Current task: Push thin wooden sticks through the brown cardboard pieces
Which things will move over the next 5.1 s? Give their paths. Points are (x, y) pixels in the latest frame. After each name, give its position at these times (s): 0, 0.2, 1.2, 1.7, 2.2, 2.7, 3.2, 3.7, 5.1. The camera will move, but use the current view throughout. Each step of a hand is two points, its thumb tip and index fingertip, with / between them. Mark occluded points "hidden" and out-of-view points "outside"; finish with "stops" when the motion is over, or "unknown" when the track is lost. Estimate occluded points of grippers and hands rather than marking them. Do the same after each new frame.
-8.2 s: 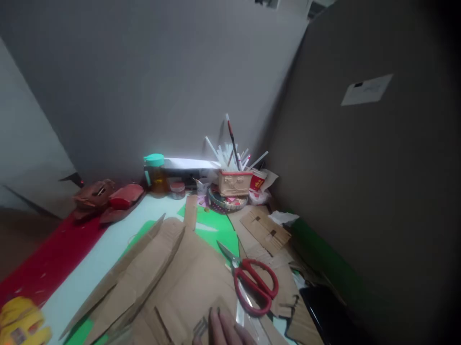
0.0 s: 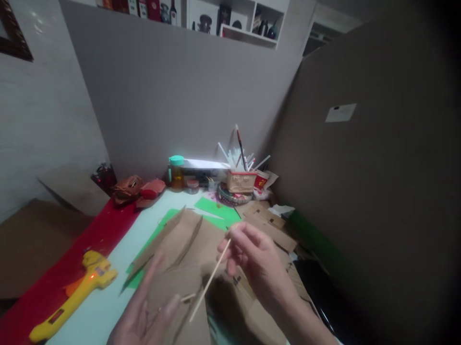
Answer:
thin wooden stick: (210, 280) (208, 294) (218, 279) (197, 300) (197, 299) (201, 291) (214, 266) (200, 288) (198, 287)
rectangular brown cardboard piece with short sticks: hidden (190, 332) (194, 342) (194, 342) (194, 342) (201, 320) (207, 314) (201, 322) (199, 322)
right hand: (229, 224)/(229, 240) (229, 242)/(229, 260) (226, 253)/(229, 259) (208, 303)/(198, 303) (217, 307)/(207, 315) (211, 326)/(206, 326) (228, 279)/(223, 284) (212, 301)/(209, 309) (205, 315)/(203, 317)

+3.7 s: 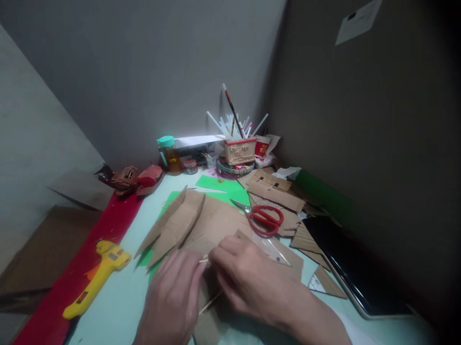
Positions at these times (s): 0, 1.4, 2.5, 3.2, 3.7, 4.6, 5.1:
thin wooden stick: (205, 259) (205, 258) (206, 280) (203, 274) (202, 282) stops
left hand: (199, 266)/(204, 273) (196, 274)/(202, 285) (205, 275)/(199, 304) (188, 260)/(194, 264) (197, 274)/(206, 284) (199, 268)/(203, 307) (204, 267)/(202, 303)
right hand: (218, 269)/(217, 276) (214, 281)/(213, 283) (223, 289)/(224, 295) (211, 271)/(211, 280) (212, 278)/(205, 282) (206, 287)/(207, 299) (205, 283)/(210, 294)

